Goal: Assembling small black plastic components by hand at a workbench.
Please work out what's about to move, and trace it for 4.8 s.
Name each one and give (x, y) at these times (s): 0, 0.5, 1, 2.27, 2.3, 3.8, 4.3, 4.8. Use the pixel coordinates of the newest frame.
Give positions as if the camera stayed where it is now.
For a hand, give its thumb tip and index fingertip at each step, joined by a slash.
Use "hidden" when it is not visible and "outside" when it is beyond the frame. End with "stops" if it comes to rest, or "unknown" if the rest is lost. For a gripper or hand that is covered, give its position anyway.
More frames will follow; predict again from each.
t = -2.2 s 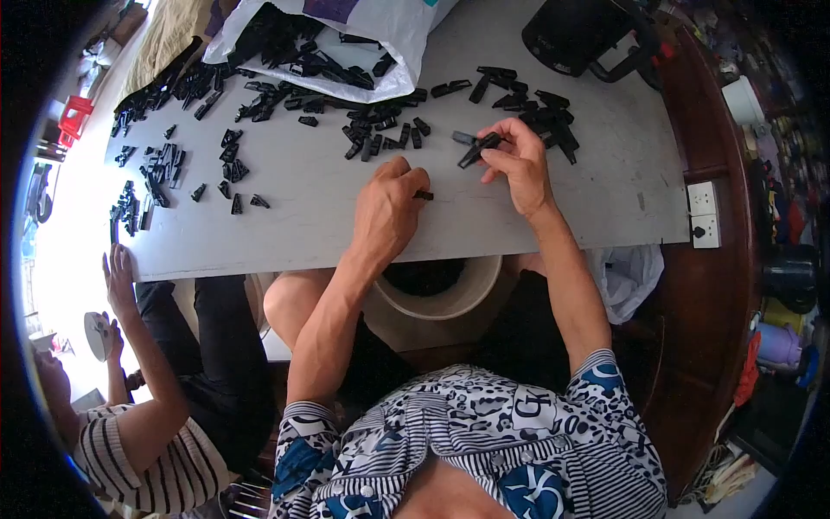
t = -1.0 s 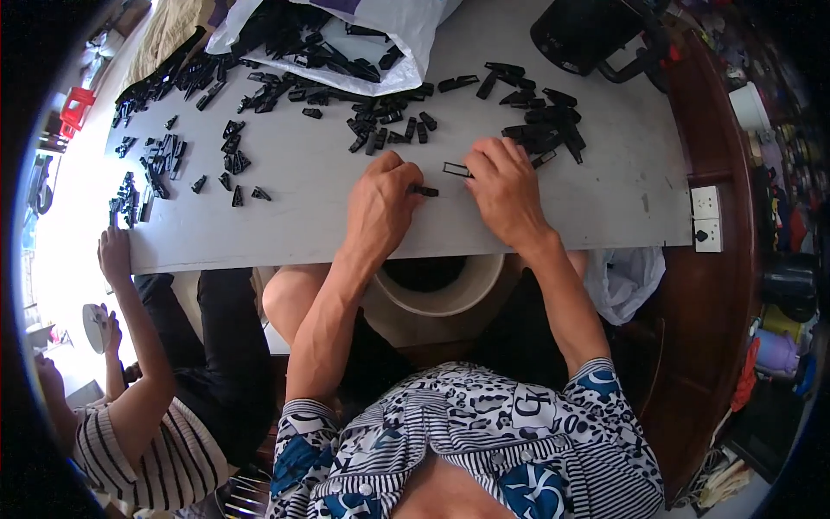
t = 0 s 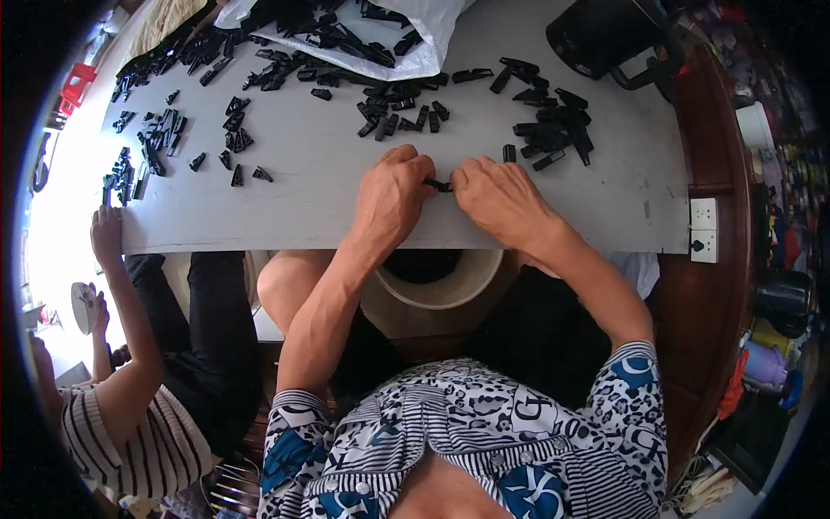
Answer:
long black plastic frame piece: (447, 188) (440, 194) hidden (432, 284) (430, 283) hidden hidden hidden
long black plastic frame piece: (510, 156) (510, 156) (510, 156) (510, 156) (510, 156) (468, 190) (463, 191) hidden
left hand: (424, 188)/(425, 178) (419, 190)/(425, 183) (414, 188)/(422, 183) (437, 148)/(440, 123) (437, 144)/(442, 119) (435, 196)/(442, 183) stops
right hand: (471, 190)/(472, 188) (463, 206)/(468, 205) (447, 210)/(453, 211) (452, 292)/(457, 285) (450, 288)/(454, 282) (476, 192)/(490, 186) (480, 188)/(482, 185) (477, 205)/(483, 208)

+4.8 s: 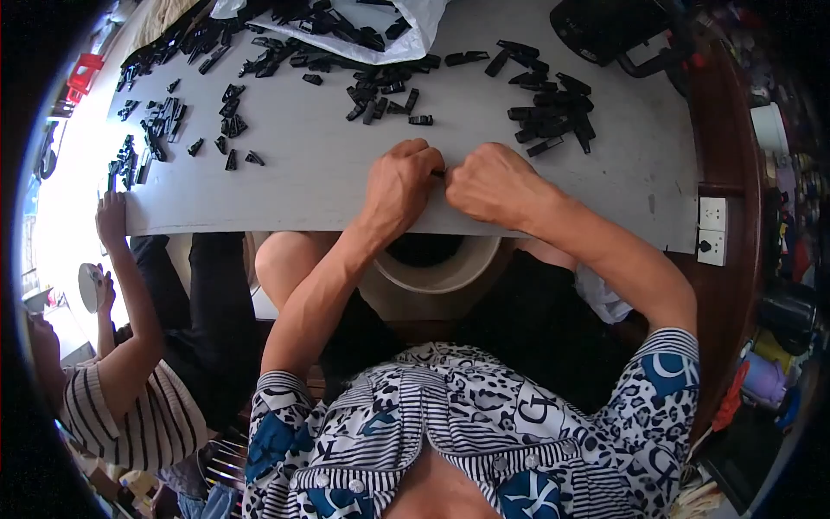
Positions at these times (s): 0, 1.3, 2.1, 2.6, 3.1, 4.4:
short black plastic clip: (420, 119) (420, 119) (428, 146) (432, 162) (437, 166) (438, 168)
long black plastic frame piece: (545, 145) (545, 145) (540, 147) (510, 168) (458, 168) (455, 170)
left hand: (432, 177)/(435, 169) (453, 213)/(461, 193) (432, 158)/(435, 142) (422, 167)/(426, 154) (427, 170)/(429, 159) (429, 170)/(432, 160)
right hand: (470, 189)/(477, 192) (477, 233)/(493, 230) (537, 151)/(545, 149) (511, 178)/(525, 163) (475, 170)/(482, 168) (479, 168)/(483, 169)

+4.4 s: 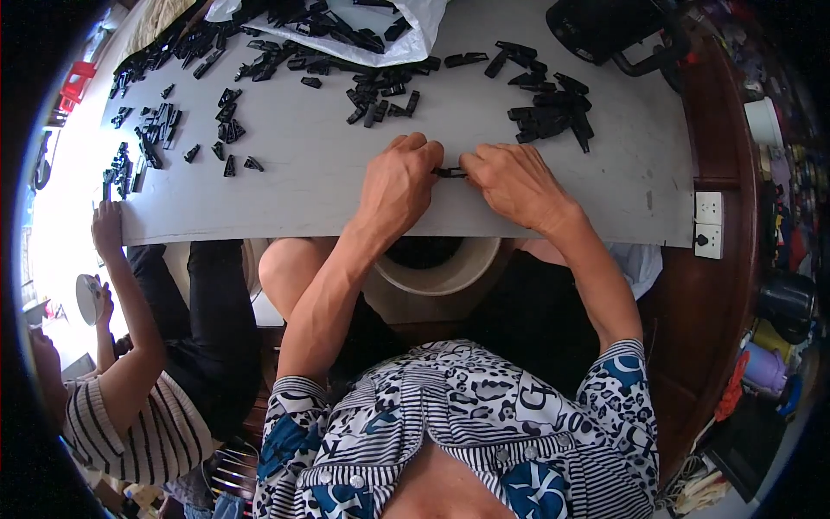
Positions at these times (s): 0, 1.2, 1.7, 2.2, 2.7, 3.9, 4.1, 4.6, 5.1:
short black plastic clip: (438, 171) (421, 153) hidden hidden hidden hidden hidden hidden hidden
long black plastic frame piece: (455, 173) (457, 155) (475, 213) hidden hidden hidden hidden hidden hidden
short black plastic clip: hidden hidden hidden (405, 124) (438, 166) (446, 178) stops
long black plastic frame piece: hidden hidden hidden hidden (525, 144) (529, 179) (511, 180) (468, 181) (463, 183)
left hand: (429, 173)/(432, 163) (418, 159)/(416, 153) (462, 205)/(459, 188) (393, 131)/(392, 118) (433, 168)/(426, 160) (441, 188)/(442, 176) stops
right hand: (479, 170)/(483, 171) (475, 173)/(492, 165) (474, 225)/(490, 223) (447, 273)/(444, 261) (515, 151)/(522, 138) (534, 179)/(517, 172) (516, 182)/(502, 178) (478, 191)/(486, 182) (477, 189)/(484, 181)

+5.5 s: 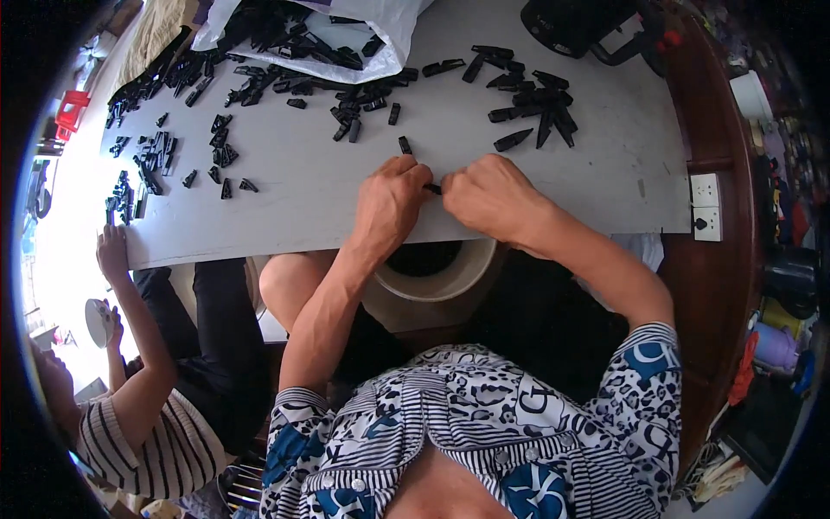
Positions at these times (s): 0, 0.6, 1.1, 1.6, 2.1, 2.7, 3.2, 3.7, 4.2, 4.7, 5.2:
long black plastic frame piece: (440, 191) (434, 190) (466, 197) (428, 266) hidden hidden hidden hidden hidden hidden hidden
short black plastic clip: (405, 145) (405, 145) (405, 145) (418, 158) (430, 171) (429, 175) stops
long black plastic frame piece: (512, 139) (512, 139) (512, 139) (512, 139) (511, 141) (475, 175) (456, 183) (449, 180) (441, 186) (451, 184) (463, 182)
left hand: (424, 190)/(425, 181) (419, 190)/(423, 186) (434, 188)/(435, 180) (426, 158)/(419, 143) (419, 175)/(429, 156) (420, 181)/(424, 172) (419, 182)/(425, 175) (419, 182)/(426, 174) (419, 188)/(426, 177) (417, 186)/(424, 181) (415, 178)/(418, 171)
right hand: (466, 198)/(466, 196) (458, 204)/(463, 200) (484, 211)/(494, 200) (452, 277)/(459, 270) (516, 151)/(513, 133) (473, 187)/(486, 177) (465, 190)/(473, 178) (465, 181)/(471, 174) (462, 189)/(465, 186) (455, 203)/(461, 203) (478, 192)/(496, 186)

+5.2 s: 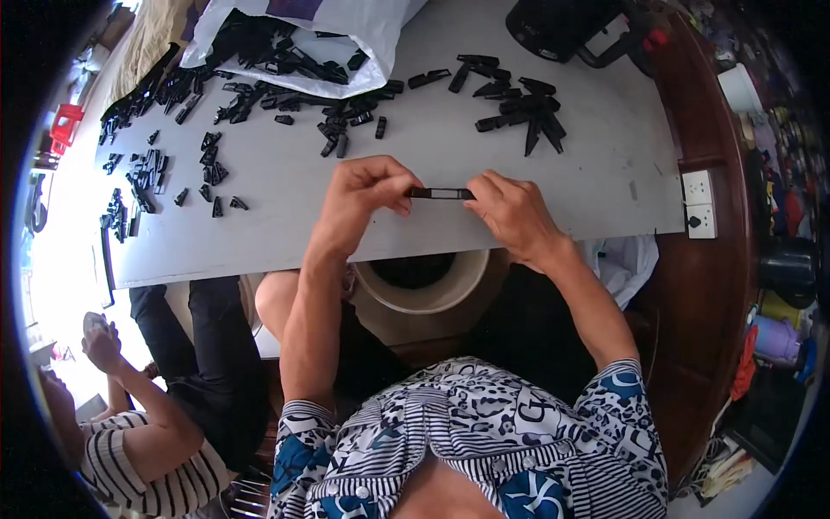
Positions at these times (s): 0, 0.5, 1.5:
long black plastic frame piece: (450, 193) (436, 254) hidden
short black plastic clip: (381, 127) (381, 127) (400, 182)
long black plastic frame piece: (494, 123) (494, 123) (487, 146)
left hand: (402, 192)/(405, 184) (417, 181)/(421, 158) (400, 192)/(398, 169)
right hand: (466, 203)/(484, 196) (456, 265)/(465, 257) (476, 159)/(490, 149)

